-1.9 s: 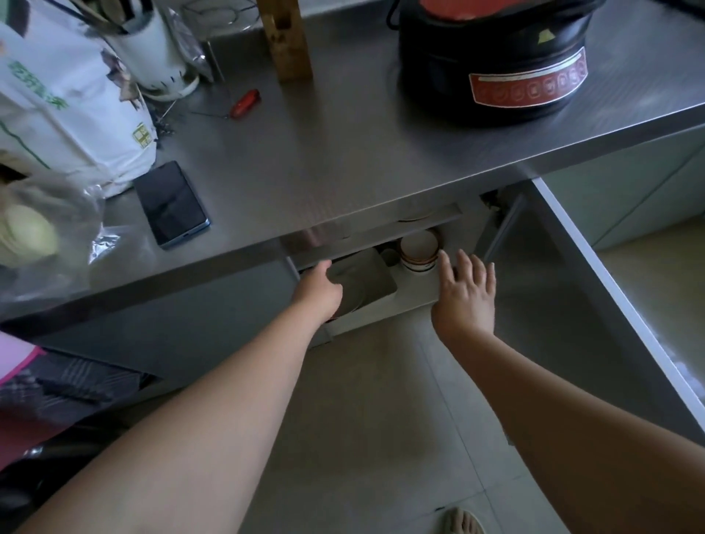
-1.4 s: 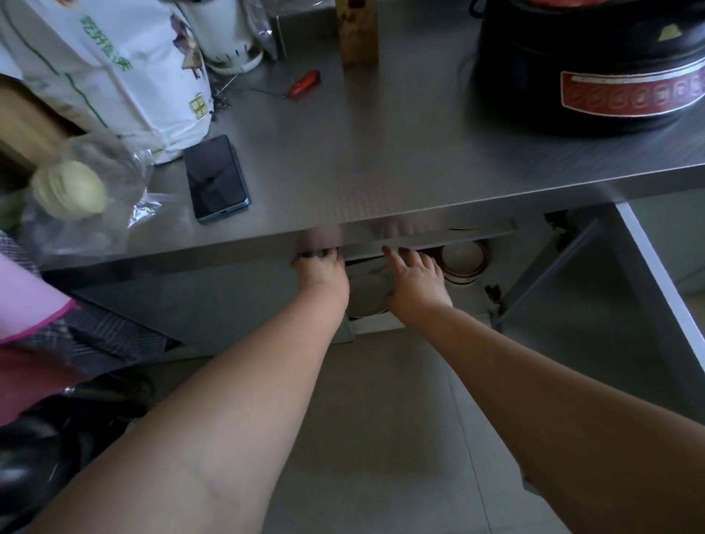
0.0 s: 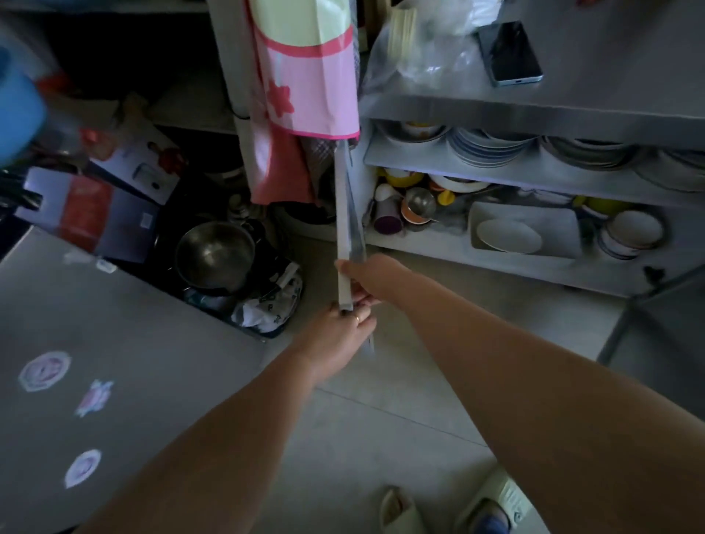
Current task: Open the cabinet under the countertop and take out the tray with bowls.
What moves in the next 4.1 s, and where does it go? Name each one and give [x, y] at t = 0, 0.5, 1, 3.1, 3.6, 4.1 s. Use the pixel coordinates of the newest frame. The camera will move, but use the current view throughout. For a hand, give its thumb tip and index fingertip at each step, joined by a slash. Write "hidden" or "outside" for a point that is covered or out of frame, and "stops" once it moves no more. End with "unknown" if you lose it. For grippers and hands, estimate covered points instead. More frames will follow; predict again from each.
left grey-green cabinet door: [352, 237] [301, 240] [286, 248] stops
white rectangular plastic tray: [525, 231] [525, 231] [525, 231] [526, 237] [567, 234] [602, 240]
shallow white bowl: [509, 236] [509, 236] [509, 236] [510, 240] [543, 240] [568, 247]
left hand: [347, 325]/[371, 311] [271, 321]/[272, 289] [377, 282]/[368, 283] unknown
right hand: [336, 261]/[347, 286] [245, 270]/[236, 290] [395, 238]/[410, 238] [549, 263]/[546, 262] [586, 269]/[583, 271] [636, 292]/[624, 289]

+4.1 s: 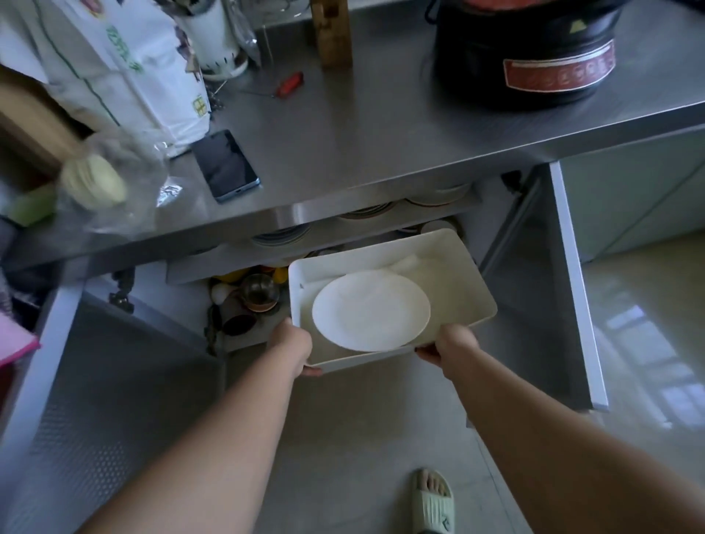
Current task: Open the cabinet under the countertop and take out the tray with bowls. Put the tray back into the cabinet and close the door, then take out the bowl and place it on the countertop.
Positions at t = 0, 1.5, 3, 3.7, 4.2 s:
right grey-green cabinet door: [542, 299] [542, 299] [542, 299] [542, 299] [510, 306]
white rectangular plastic tray: [389, 297] [363, 84] [332, 67] [329, 73] [329, 73]
shallow white bowl: [371, 310] [346, 96] [315, 81] stops
left hand: [296, 334]/[309, 322] [267, 150]/[273, 145] [257, 120]/[240, 120] [302, 190]/[296, 198] [321, 286]/[296, 276]
right hand: [439, 328]/[434, 323] [424, 84]/[419, 103] [358, 64]/[374, 105] [413, 203]/[427, 227] [518, 303]/[519, 286]

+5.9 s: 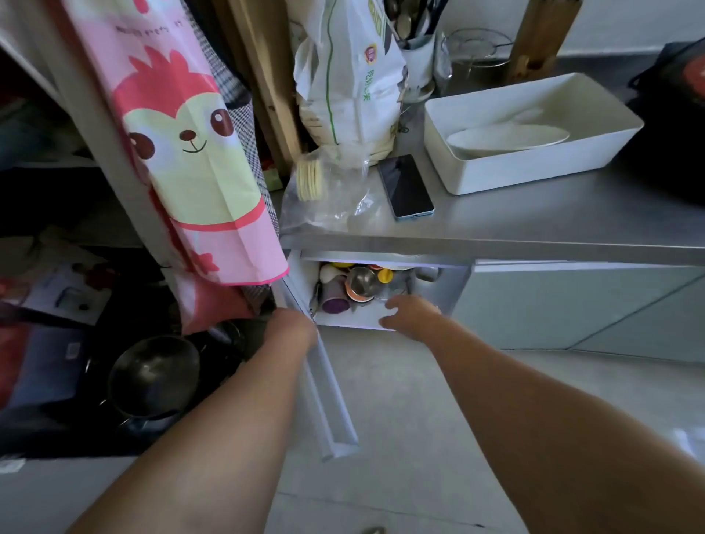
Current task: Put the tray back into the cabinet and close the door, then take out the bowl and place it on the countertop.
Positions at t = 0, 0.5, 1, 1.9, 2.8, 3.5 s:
right grey-green cabinet door: [556, 305] [580, 299] [577, 282] [594, 272] hidden hidden
left grey-green cabinet door: hidden [380, 316] [370, 278] [506, 276] hidden hidden
shallow white bowl: [508, 138] [508, 138] [508, 138] [508, 138] [508, 138] [504, 151]
right hand: [380, 319]/[386, 304] [440, 291]/[459, 310] [476, 256]/[493, 263] [559, 175]/[561, 190] [555, 115]/[564, 124] [542, 145]/[533, 152]

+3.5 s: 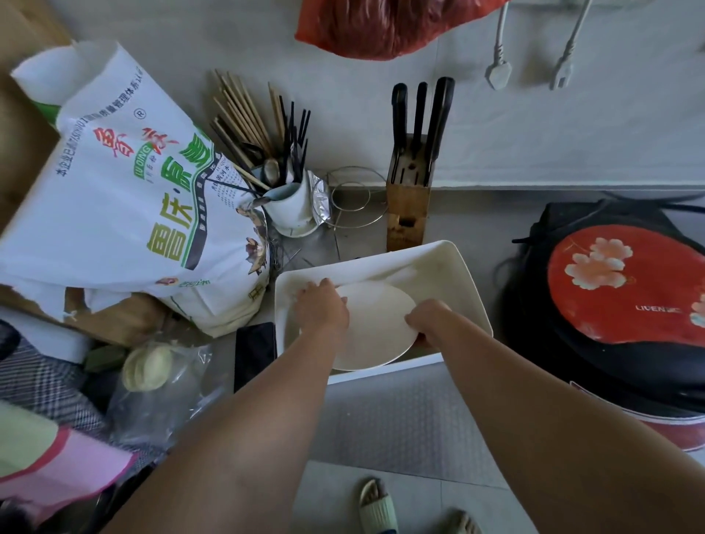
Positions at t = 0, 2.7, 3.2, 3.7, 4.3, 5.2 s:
shallow white bowl: [368, 325] [643, 286] outside outside outside outside
right hand: [408, 320]/[407, 316] outside outside outside outside outside

